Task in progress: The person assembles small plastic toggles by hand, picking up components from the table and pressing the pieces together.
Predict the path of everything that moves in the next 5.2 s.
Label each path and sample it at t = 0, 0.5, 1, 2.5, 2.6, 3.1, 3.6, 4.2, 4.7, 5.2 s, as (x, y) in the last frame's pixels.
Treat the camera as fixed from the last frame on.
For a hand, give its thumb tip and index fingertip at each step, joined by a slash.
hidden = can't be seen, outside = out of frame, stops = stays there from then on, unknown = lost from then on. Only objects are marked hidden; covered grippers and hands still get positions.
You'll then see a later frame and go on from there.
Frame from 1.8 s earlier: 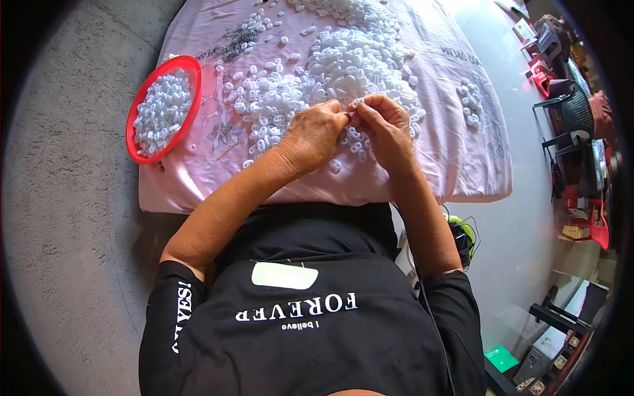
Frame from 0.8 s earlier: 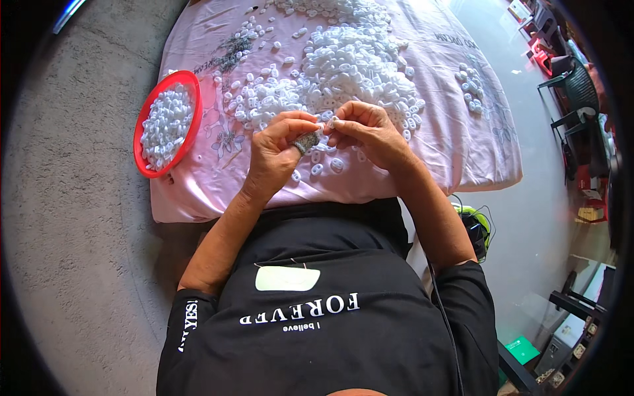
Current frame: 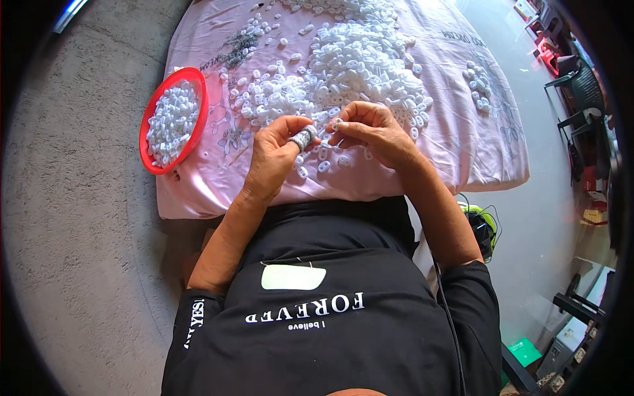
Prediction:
white oval plastic toggle shell: (311, 130) (324, 133) (317, 127) (317, 127) (317, 127) (316, 128) (317, 129) (319, 131) (318, 126) (308, 123)
small white plastic toggle insert: (336, 123) (334, 123) (332, 130) (328, 131) (329, 132) (327, 132) (326, 134) (327, 133) (324, 127) hidden
left hand: (305, 138)/(313, 124) (313, 140)/(321, 130) (300, 133)/(312, 121) (300, 133)/(310, 122) (300, 133)/(311, 122) (301, 135)/(314, 123) (305, 138)/(315, 125) (309, 145)/(318, 124) (317, 144)/(316, 119) (305, 140)/(306, 117)
right hand: (342, 123)/(340, 125) (340, 124)/(336, 125) (336, 129)/(334, 132) (332, 130)/(332, 134) (332, 130)/(332, 134) (332, 130)/(331, 136) (330, 132)/(330, 136) (330, 132)/(329, 136) (329, 128)/(326, 131) (321, 124)/(315, 125)

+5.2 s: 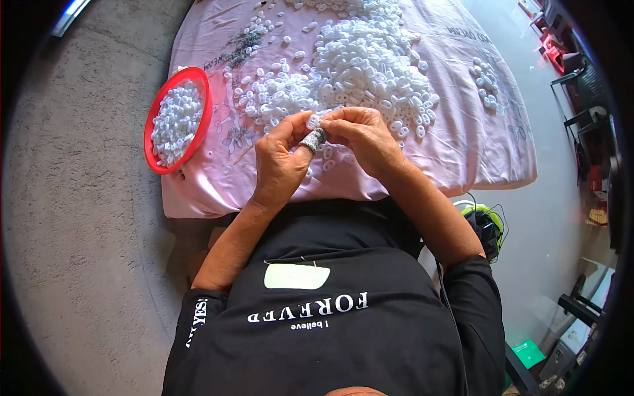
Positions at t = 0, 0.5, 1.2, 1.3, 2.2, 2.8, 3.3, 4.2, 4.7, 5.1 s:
left hand: (310, 139)/(310, 115) (299, 137)/(303, 111) (295, 145)/(311, 116) (295, 146)/(312, 117) (296, 147)/(309, 119) (305, 136)/(310, 126) (306, 134)/(311, 126) (302, 141)/(308, 138) (303, 141)/(309, 137) (302, 141)/(307, 127)

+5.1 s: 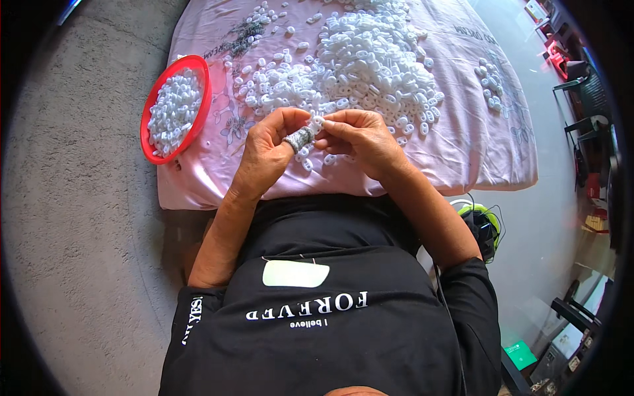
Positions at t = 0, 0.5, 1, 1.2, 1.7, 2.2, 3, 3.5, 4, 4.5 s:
white oval plastic toggle shell: (316, 123) (314, 132) (317, 134) (318, 136) (316, 143) (319, 150) (275, 116) hidden hidden hidden
left hand: (304, 134)/(310, 119) (299, 150)/(317, 124) (299, 148)/(317, 125) (299, 150)/(318, 127) (302, 152)/(318, 133) (294, 160)/(318, 141) (271, 124)/(275, 114) (191, 113)/(178, 95) (217, 114)/(205, 94) (283, 133)/(294, 117)
right hand: (329, 121)/(320, 124) (325, 131)/(319, 135) (327, 133)/(320, 136) (327, 135)/(321, 139) (327, 141)/(320, 144) (328, 148)/(323, 151) (330, 138)/(321, 137) (317, 357)/(319, 353) (402, 232)/(394, 230) (389, 109)/(387, 105)

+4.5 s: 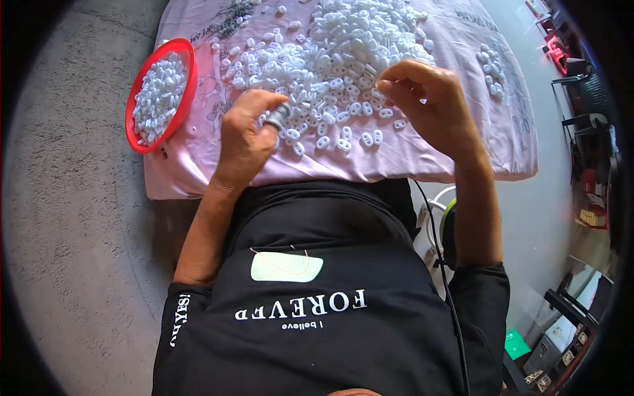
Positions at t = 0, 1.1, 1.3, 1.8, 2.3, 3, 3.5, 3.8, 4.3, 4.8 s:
white oval plastic toggle: hidden (317, 112) (319, 113) (321, 111) (322, 110) (321, 114) (320, 110) (322, 109) (328, 113) (337, 92)
left hand: (271, 117)/(282, 99) (298, 120)/(309, 105) (301, 120)/(307, 102) (306, 119)/(313, 104) (311, 123)/(318, 102) (306, 118)/(308, 110) (299, 121)/(310, 104) (308, 123)/(310, 112) (312, 128)/(317, 116) (216, 129)/(220, 119)
right hand: (386, 90)/(383, 85) (326, 112)/(318, 107) (328, 109)/(321, 106) (331, 109)/(322, 104) (331, 109)/(326, 103) (329, 117)/(321, 111) (330, 107)/(320, 106) (331, 105)/(322, 106) (330, 111)/(320, 102) (343, 94)/(334, 89)

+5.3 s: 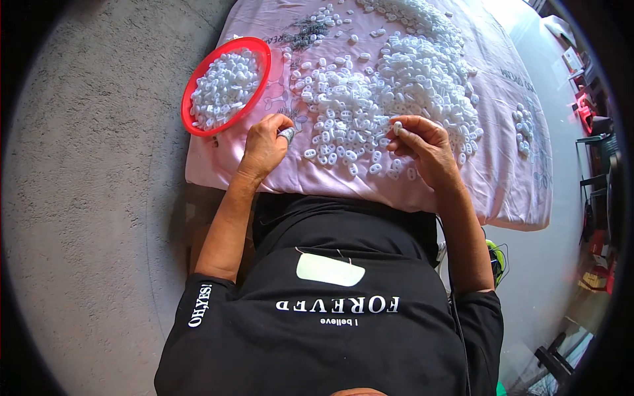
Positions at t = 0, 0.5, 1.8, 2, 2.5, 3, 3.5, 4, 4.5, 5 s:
left hand: (281, 134)/(288, 126) (290, 128)/(295, 124) (378, 135)/(385, 126) (382, 135)/(387, 126) (296, 138)/(301, 132) (300, 160)/(300, 156) (299, 154)/(305, 146) (315, 138)/(331, 128) (322, 135)/(332, 126) (352, 140)/(375, 129)

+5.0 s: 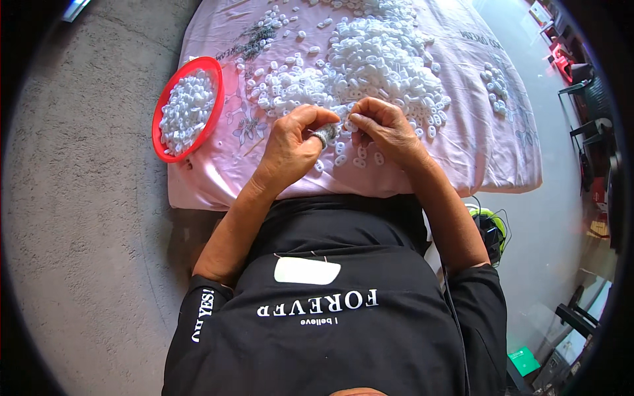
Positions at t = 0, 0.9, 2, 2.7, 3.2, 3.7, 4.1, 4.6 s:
left hand: (312, 137)/(333, 121) (331, 132)/(336, 118) stops

